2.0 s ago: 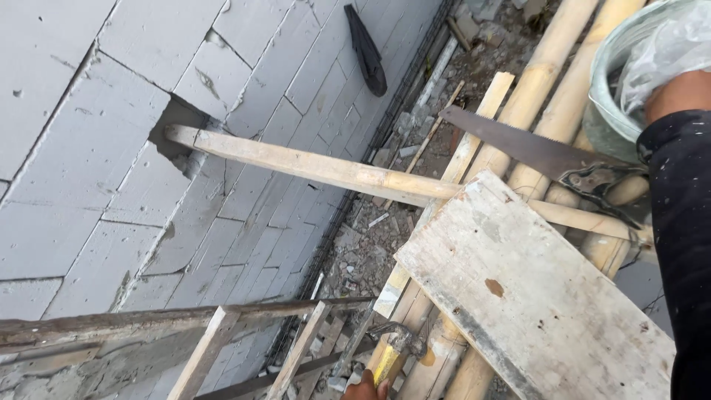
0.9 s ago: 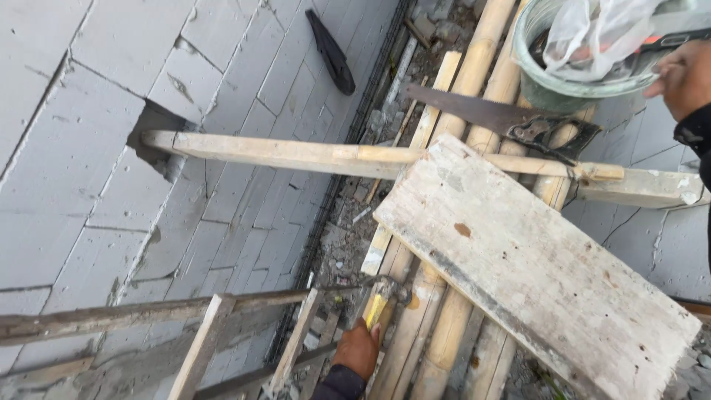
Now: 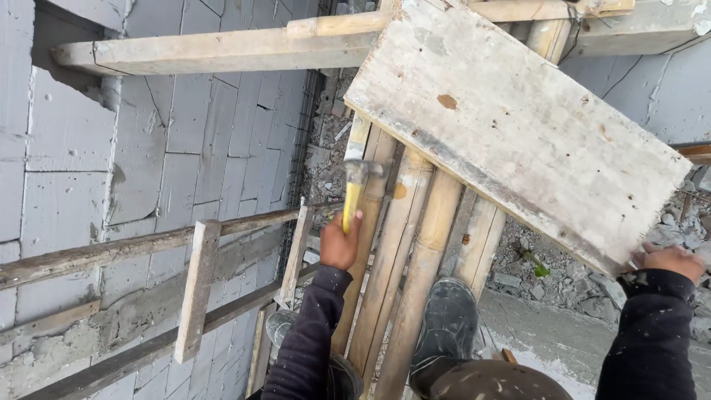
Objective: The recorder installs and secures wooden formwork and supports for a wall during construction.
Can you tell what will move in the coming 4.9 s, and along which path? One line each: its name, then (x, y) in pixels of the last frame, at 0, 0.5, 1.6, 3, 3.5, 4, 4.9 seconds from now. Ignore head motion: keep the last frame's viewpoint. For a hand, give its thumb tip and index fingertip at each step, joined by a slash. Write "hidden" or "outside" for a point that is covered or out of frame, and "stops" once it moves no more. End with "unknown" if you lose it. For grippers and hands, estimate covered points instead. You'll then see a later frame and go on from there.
claw hammer with yellow handle: (352, 200) (334, 88) (269, 130) (265, 148) (365, 182) (386, 189) (379, 191)
whitish plywood formwork panel: (517, 128) (531, 118) (456, 101) (442, 116) (440, 114) (443, 102) (446, 99)
left hand: (360, 209)/(352, 218) (355, 93)/(340, 93) (290, 135)/(278, 145) (283, 159)/(274, 171) (371, 195)/(353, 194) (387, 206)/(370, 201) (379, 199)/(364, 199)
right hand: (683, 229)/(671, 233) (667, 224)/(669, 231) (460, 127)/(460, 127) (417, 157)/(423, 156) (418, 157)/(424, 154) (424, 159)/(422, 149) (421, 159)/(425, 156)

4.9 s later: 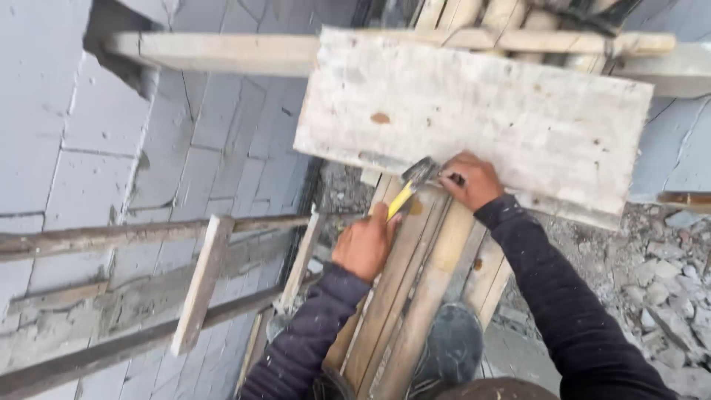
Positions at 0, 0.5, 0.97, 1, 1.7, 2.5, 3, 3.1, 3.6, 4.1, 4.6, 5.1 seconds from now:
claw hammer with yellow handle: (399, 202) (394, 204) (410, 199) (409, 198) (417, 205) (413, 213) (438, 103) (433, 116) (444, 162) (440, 175) (439, 186) (431, 202)
whitish plywood formwork panel: (472, 122) (469, 125) (475, 122) (475, 121) (478, 125) (481, 124) (488, 113) (489, 117) (486, 123) (482, 125) stops
left hand: (398, 210)/(383, 208) (398, 219)/(383, 222) (412, 214)/(395, 215) (413, 214)/(395, 215) (418, 215)/(400, 210) (410, 226)/(397, 226) (428, 137)/(410, 137) (425, 128)/(405, 134) (443, 177)/(438, 186) (445, 185)/(430, 199) (444, 198)/(430, 206) (435, 214)/(425, 216)
right hand: (442, 177)/(447, 174) (601, 179)/(641, 197) (598, 175)/(603, 197) (598, 174)/(603, 199) (599, 177)/(610, 195) (598, 187)/(606, 216) (602, 192)/(608, 226) (602, 195)/(607, 228) (589, 203)/(597, 233) (595, 199)/(616, 221) (595, 197)/(623, 213) (595, 192)/(614, 220)

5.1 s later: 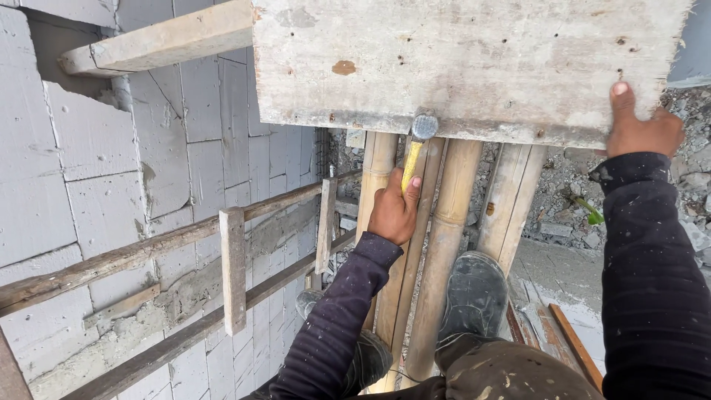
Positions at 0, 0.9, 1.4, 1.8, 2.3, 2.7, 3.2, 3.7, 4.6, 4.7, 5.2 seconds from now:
claw hammer with yellow handle: (411, 164) (361, 168) (397, 163) (381, 102) (365, 64) (374, 93) (362, 194) (381, 188) (381, 169) (378, 174) (373, 159)
whitish plywood formwork panel: (464, 47) (465, 38) (466, 52) (466, 35) (459, 47) (451, 56) (470, 51) (455, 48) (478, 44) (465, 63) (480, 36)
left hand: (417, 178)/(409, 182) (369, 185)/(366, 178) (392, 181)/(380, 170) (374, 128)/(368, 126) (361, 91)/(353, 88) (367, 124)/(358, 126) (365, 203)/(362, 189) (388, 176)/(376, 172) (384, 188)/(372, 182) stops
right hand: (617, 99)/(648, 125) (615, 91)/(655, 117) (617, 105)/(633, 144) (619, 103)/(631, 138) (617, 117)/(626, 150) (616, 121)/(625, 155) (623, 111)/(639, 138) (619, 95)/(631, 122) (621, 112)/(645, 137) (615, 127)/(643, 133) (610, 109)/(627, 134)

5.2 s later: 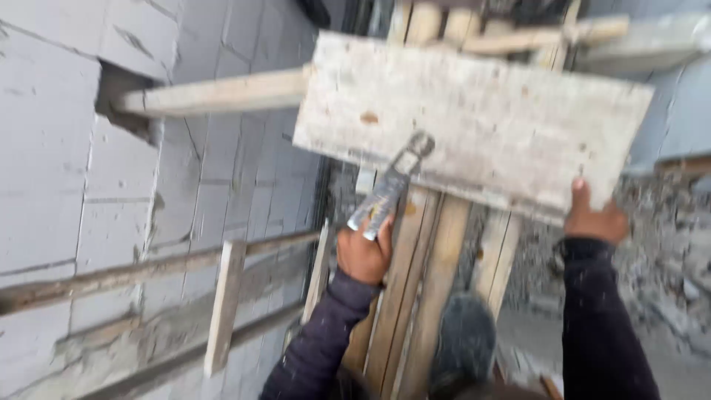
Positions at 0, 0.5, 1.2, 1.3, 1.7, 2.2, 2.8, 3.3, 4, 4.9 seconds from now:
claw hammer with yellow handle: (383, 202) (332, 209) (364, 174) (383, 177) (383, 158) (387, 173) (400, 196) (391, 189) (387, 165) (380, 164)
whitish plywood formwork panel: (469, 124) (454, 136) (436, 135) stops
left hand: (390, 229)/(382, 225) (336, 223)/(322, 224) (365, 183)/(347, 184) (382, 184)/(366, 184) (379, 165)/(364, 173) (383, 176)/(369, 185) (391, 198)/(379, 199) (385, 195)/(371, 202) (381, 170)/(368, 183) (378, 171)/(364, 177)
right hand: (573, 184)/(590, 206) (570, 190)/(594, 207) (588, 75)/(620, 59) (579, 11)/outside outside outside outside outside outside (651, 113)/(630, 124)

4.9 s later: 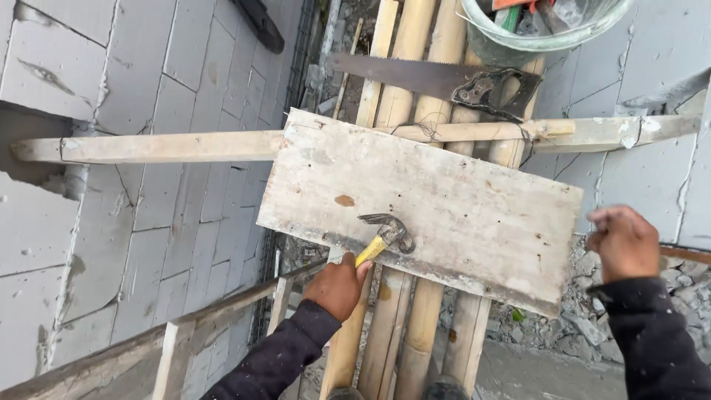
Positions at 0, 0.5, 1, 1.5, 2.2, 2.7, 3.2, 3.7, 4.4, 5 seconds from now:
claw hammer with yellow handle: (370, 251) (369, 247) (383, 277) (374, 276) (390, 276) (380, 272) (366, 262) (368, 266) (415, 316) (426, 303)
whitish plywood formwork panel: (420, 209) (428, 184) (405, 178) (407, 181) (417, 194) stops
left hand: (370, 263)/(353, 263) (368, 258)/(359, 261) (382, 292)/(363, 290) (377, 291)/(357, 291) (393, 293)/(370, 296) (382, 287)/(365, 294) (363, 269)/(354, 297) (367, 274)/(359, 302) (420, 326)/(402, 325) (426, 320)/(409, 323)
right hand: (617, 217)/(600, 224) (551, 256)/(561, 274) (529, 241)/(532, 254) (547, 256)/(536, 267) (504, 284)/(502, 272) (451, 267)/(451, 262) (449, 264)/(449, 260) (448, 264)/(450, 260) (450, 264)/(453, 257) (449, 266)/(454, 255)

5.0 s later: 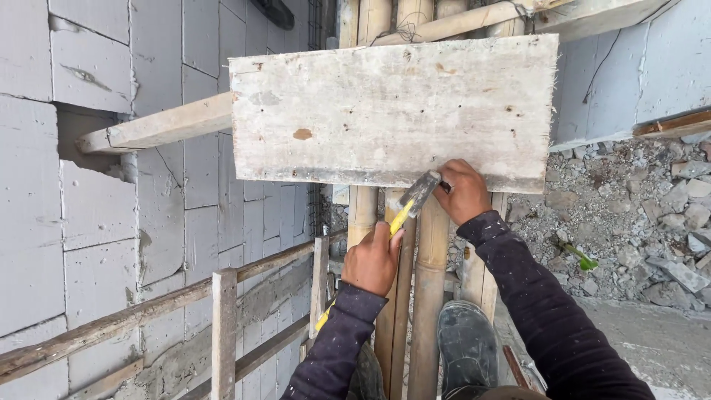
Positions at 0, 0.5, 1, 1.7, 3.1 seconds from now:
claw hammer with yellow handle: (400, 218) (387, 228) (386, 220) (370, 199) (404, 192)
left hand: (401, 234)/(384, 240) (391, 242)/(375, 245) (388, 231)/(373, 234) (375, 213)/(361, 220) (403, 211)/(384, 214)
right hand: (436, 188)/(439, 176) (431, 186)/(435, 180) (428, 185)/(431, 182) (526, 137)/(533, 160) (505, 141)/(546, 156)

